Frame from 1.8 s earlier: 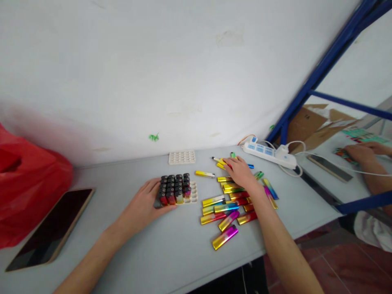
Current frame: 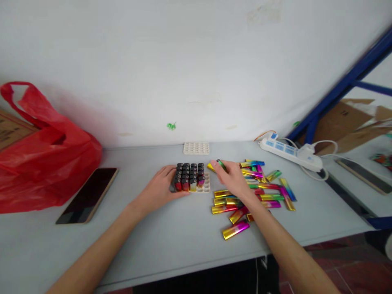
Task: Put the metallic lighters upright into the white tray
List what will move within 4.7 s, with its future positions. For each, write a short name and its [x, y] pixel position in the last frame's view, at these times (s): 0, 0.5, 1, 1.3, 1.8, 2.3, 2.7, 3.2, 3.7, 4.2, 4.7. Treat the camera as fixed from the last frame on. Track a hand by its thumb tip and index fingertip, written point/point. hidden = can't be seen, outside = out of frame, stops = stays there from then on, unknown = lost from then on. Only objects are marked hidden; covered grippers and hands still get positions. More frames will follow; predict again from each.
green and gold metallic lighter: [222, 166] [220, 169] [215, 171] [218, 170] [213, 177] [200, 186] stops
right hand: [210, 161]/[222, 178] [206, 166]/[218, 179] [205, 168]/[215, 179] [208, 169]/[214, 177] [208, 175]/[216, 183] [204, 187]/[207, 191] [204, 182]/[214, 189] [218, 167]/[215, 163] [221, 159]/[217, 153] [214, 154]/[219, 176] [217, 155]/[220, 177]

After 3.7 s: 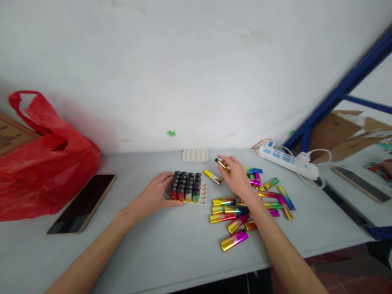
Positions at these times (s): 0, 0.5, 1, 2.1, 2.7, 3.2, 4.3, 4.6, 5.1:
gold lighter with black top: [223, 165] [216, 175] [217, 175] [205, 180] stops
blue and gold metallic lighter: [254, 171] [254, 171] [254, 171] [254, 171] [248, 170] [242, 172] stops
left hand: [185, 202]/[179, 182] [185, 203]/[179, 182] [184, 203]/[179, 183] [184, 202]/[180, 182] [184, 202]/[180, 182] [184, 202]/[179, 183] [183, 203]/[180, 182] [183, 203]/[181, 182] [177, 208]/[176, 178]
right hand: [219, 167]/[215, 161] [212, 162]/[217, 184] [215, 163]/[218, 184] [204, 178]/[206, 177] [243, 168]/[238, 163] [238, 171]/[234, 169] [225, 160]/[221, 156] [258, 186]/[251, 184] [291, 240]/[279, 234]

